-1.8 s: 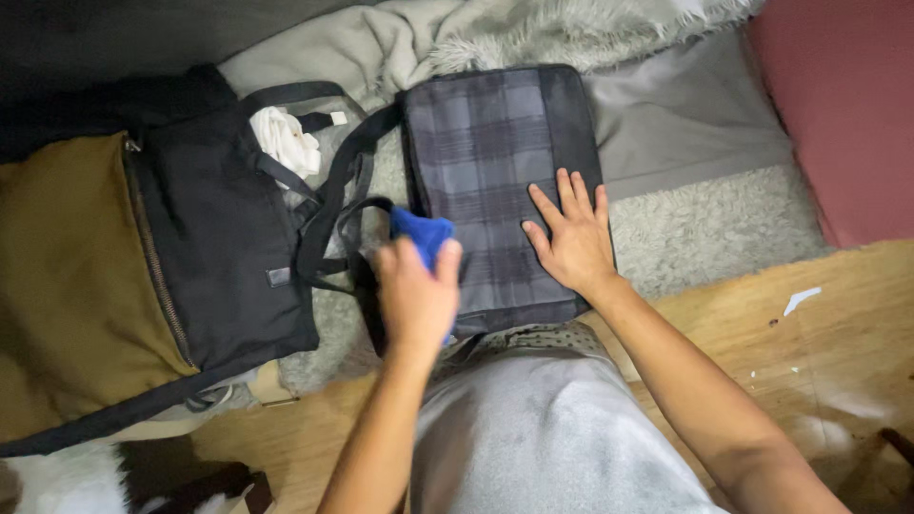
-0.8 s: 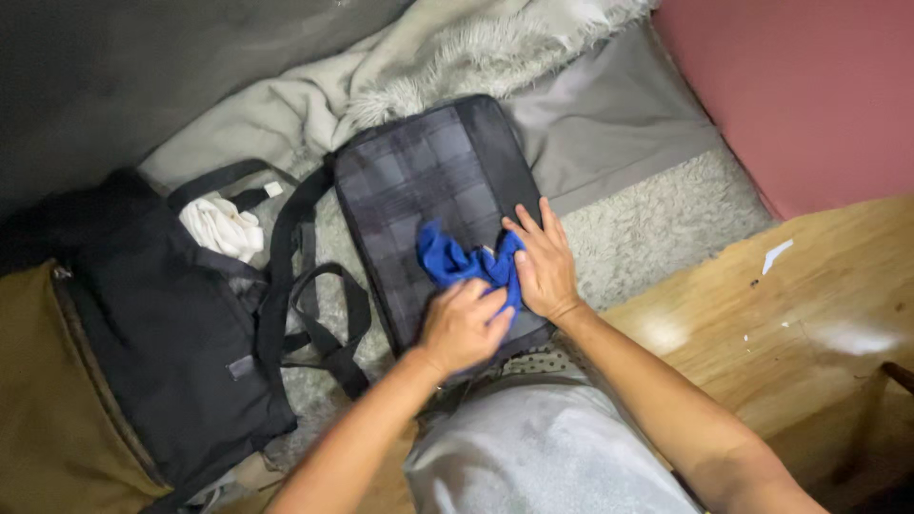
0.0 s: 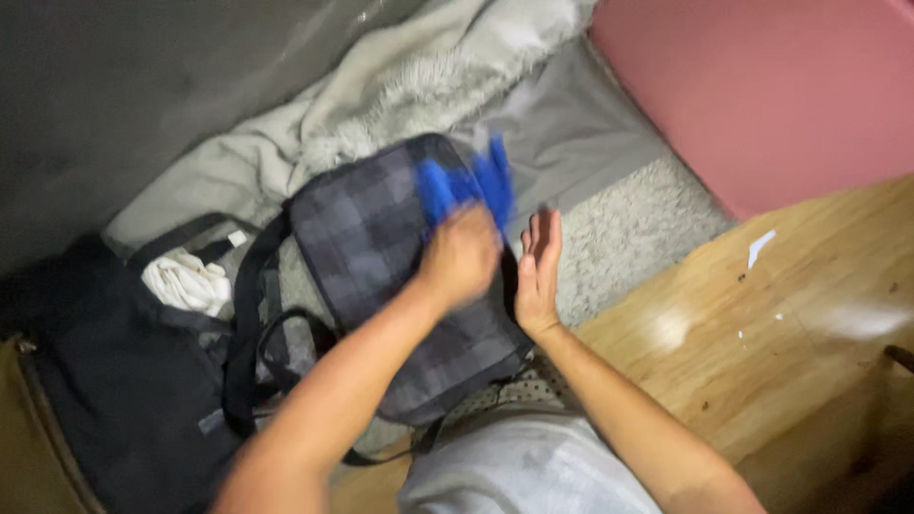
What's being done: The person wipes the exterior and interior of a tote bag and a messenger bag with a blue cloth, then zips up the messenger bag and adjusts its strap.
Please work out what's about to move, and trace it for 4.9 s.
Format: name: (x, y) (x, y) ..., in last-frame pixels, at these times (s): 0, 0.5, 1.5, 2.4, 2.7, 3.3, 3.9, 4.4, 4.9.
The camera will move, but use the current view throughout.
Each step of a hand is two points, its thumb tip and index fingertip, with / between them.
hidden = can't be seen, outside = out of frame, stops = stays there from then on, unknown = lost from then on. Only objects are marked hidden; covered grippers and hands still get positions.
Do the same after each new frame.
blue cloth: (464, 188) (496, 305) (389, 339) (304, 288) (348, 406) (115, 451) (294, 350) (273, 341) (261, 359)
gray plaid messenger bag: (407, 274) (407, 274) (407, 274) (407, 274) (407, 274) (338, 250) (370, 268) (353, 279) (366, 277)
left hand: (483, 233)/(475, 230) (508, 357)/(504, 346) (412, 369)/(407, 364) (324, 306)/(311, 293) (345, 407)/(336, 401) outside (272, 382)/(251, 368) (270, 348)/(271, 349) (294, 384)/(290, 372)
right hand: (525, 257)/(555, 215) (569, 245)/(546, 212) (431, 324)/(441, 273) (433, 329)/(446, 274) (425, 355)/(424, 301) (399, 336)/(361, 300) (471, 267)/(483, 238) (448, 302)/(457, 287) (453, 299)/(469, 284)

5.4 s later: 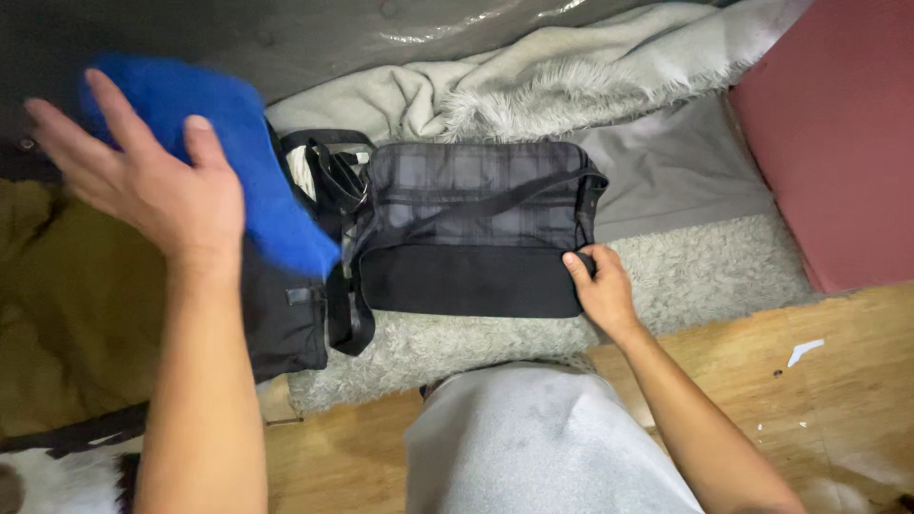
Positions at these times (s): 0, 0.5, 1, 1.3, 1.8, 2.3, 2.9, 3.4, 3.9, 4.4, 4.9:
gray plaid messenger bag: (476, 228) (480, 229) (554, 249) (564, 265) (554, 259) (553, 264) (572, 262) (571, 262) (560, 256) (555, 253) (564, 256)
left hand: (237, 149)/(231, 158) (336, 250)/(329, 250) (433, 254)/(415, 250) (437, 290)/(423, 285) (432, 237)/(427, 209) (482, 239)/(480, 218) (475, 214)/(473, 188) (437, 238)/(431, 211) (550, 277)/(520, 222) (566, 312)/(556, 280) (552, 340)/(569, 272)
right hand: (568, 259)/(582, 259) (557, 273)/(584, 268) (645, 280)/(673, 249) (670, 253)/(689, 251) (658, 162)/(670, 159) (600, 203)/(611, 188) (523, 274)/(514, 234) (537, 222)/(536, 222) (541, 213)/(526, 213) (520, 174)/(527, 169) (525, 176)/(539, 168)

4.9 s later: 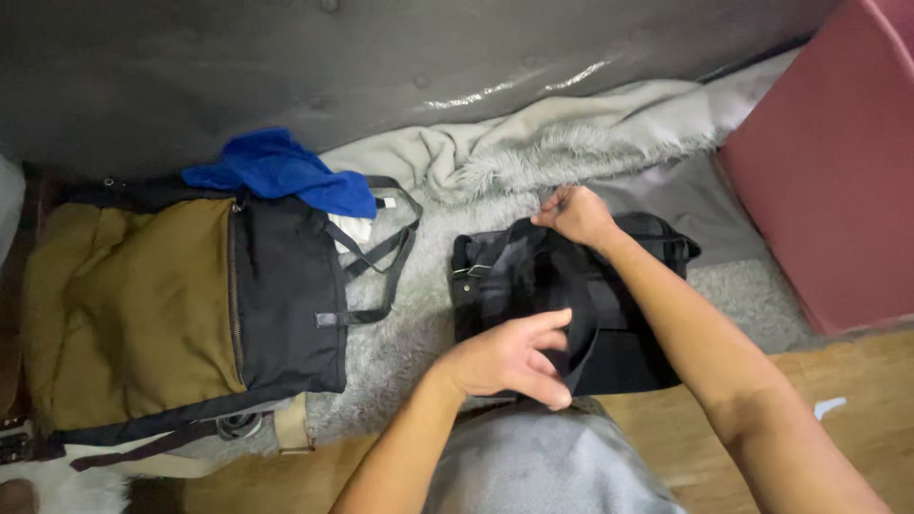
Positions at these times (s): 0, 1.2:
gray plaid messenger bag: (571, 303) (630, 334)
left hand: (558, 387)/(576, 320) (556, 376)/(555, 370)
right hand: (535, 223)/(549, 216) (658, 255)/(689, 268)

